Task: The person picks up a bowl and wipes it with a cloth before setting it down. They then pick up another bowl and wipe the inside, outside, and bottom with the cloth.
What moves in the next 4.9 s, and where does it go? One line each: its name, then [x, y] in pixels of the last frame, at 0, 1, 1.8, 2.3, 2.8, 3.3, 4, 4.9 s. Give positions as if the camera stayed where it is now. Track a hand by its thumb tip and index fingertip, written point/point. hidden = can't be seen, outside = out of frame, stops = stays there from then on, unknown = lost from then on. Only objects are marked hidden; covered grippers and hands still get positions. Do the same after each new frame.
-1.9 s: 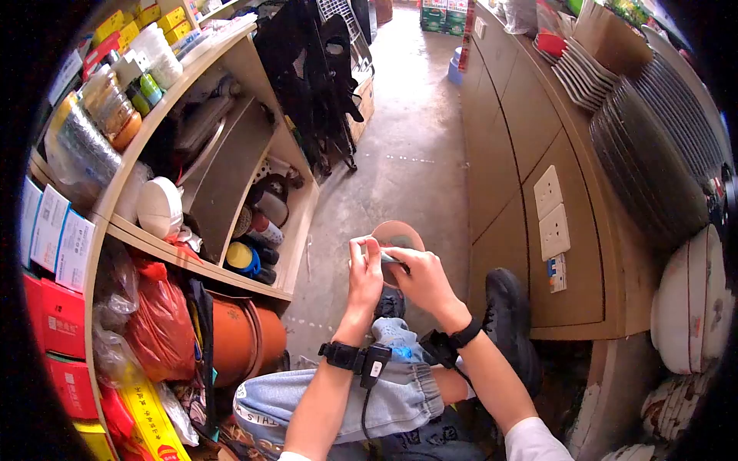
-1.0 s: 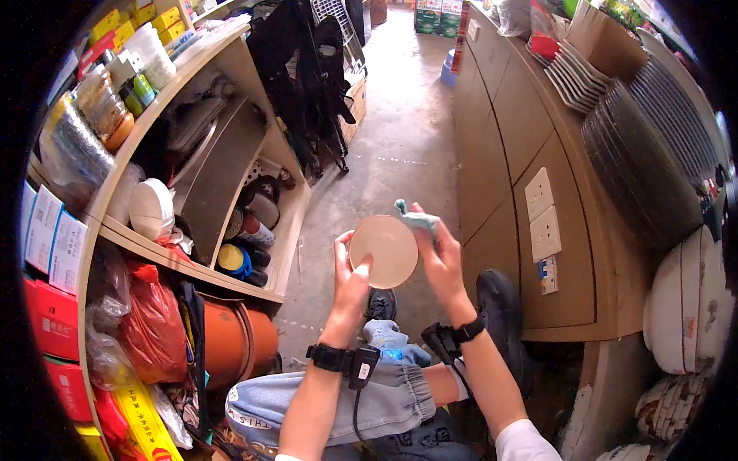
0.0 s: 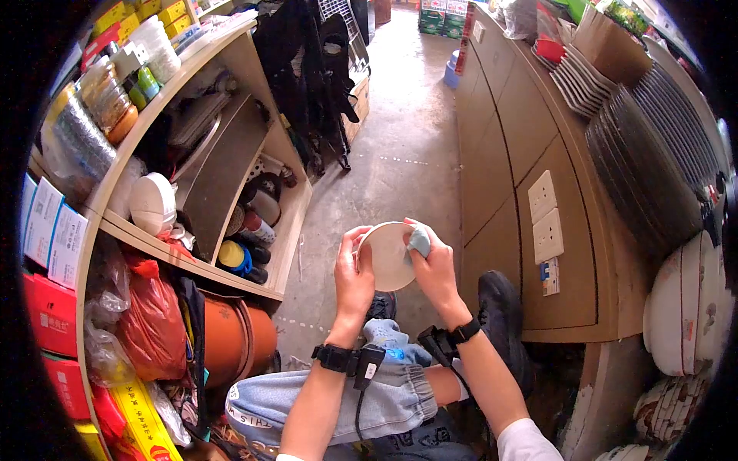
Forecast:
white bowl with red floral pattern: [387, 256] [408, 280] [404, 281] [395, 271] [403, 260] [395, 262] [389, 255] [386, 252]
light blue-green cloth: [419, 240] [448, 247] [433, 243] [437, 241] [449, 240] [436, 245] [434, 242] [414, 255]
left hand: [368, 240]/[368, 227] [385, 249]/[410, 257] [397, 251]/[386, 274] [358, 237]/[377, 246] [365, 234]/[381, 233] [409, 251]/[384, 235] [354, 231]/[390, 229] [384, 238]/[370, 228]
right hand: [409, 240]/[408, 219] [427, 245]/[412, 249] [418, 231]/[417, 251] [422, 230]/[415, 242] [442, 223]/[432, 238] [422, 229]/[420, 253] [414, 230]/[410, 248] [392, 249]/[406, 253]

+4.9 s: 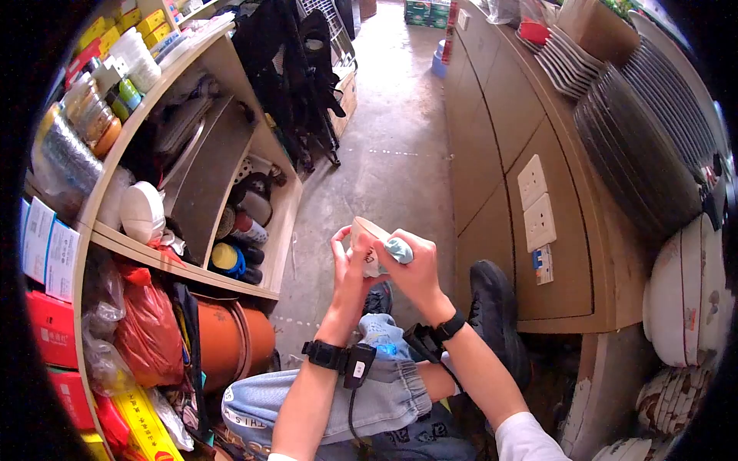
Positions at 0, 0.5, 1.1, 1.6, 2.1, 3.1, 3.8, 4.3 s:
light blue-green cloth: [398, 249] [399, 274] [417, 238] [431, 243] [416, 247] [399, 279] [455, 227] [428, 217]
left hand: [364, 232]/[353, 223] [331, 230]/[371, 227] [358, 230]/[384, 236] [341, 230]/[397, 243] [358, 230]/[387, 236] [335, 229]/[383, 229] [333, 232]/[361, 214] [352, 235]/[361, 220]
right hand: [374, 244]/[389, 247] [370, 258]/[389, 259] [393, 225]/[401, 242] [408, 228]/[413, 249] [392, 231]/[402, 248] [383, 256]/[399, 266] [465, 208]/[449, 216] [445, 210]/[429, 208]

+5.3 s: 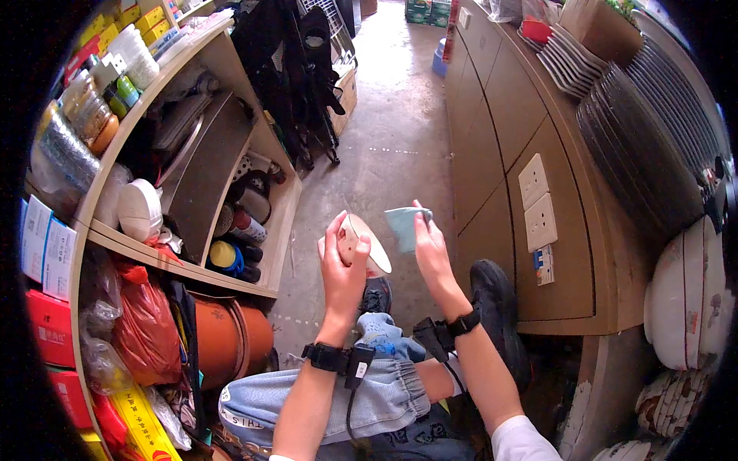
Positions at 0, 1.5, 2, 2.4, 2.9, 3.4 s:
white bowl with red floral pattern: [362, 244] [370, 242] [368, 254] [369, 258] [377, 257] [378, 261]
light blue-green cloth: [405, 226] [387, 253] [369, 226] [373, 255] [385, 270] [383, 240]
left hand: [364, 236]/[345, 213] [351, 230]/[351, 208] [331, 225]/[362, 224] [357, 232]/[356, 229] [366, 234]/[362, 224] [353, 230]/[357, 218]
right hand: [423, 211]/[419, 200] [413, 226]/[388, 237] [392, 246]/[374, 214] [376, 273]/[363, 252] [380, 261]/[382, 269] [405, 221]/[379, 228]

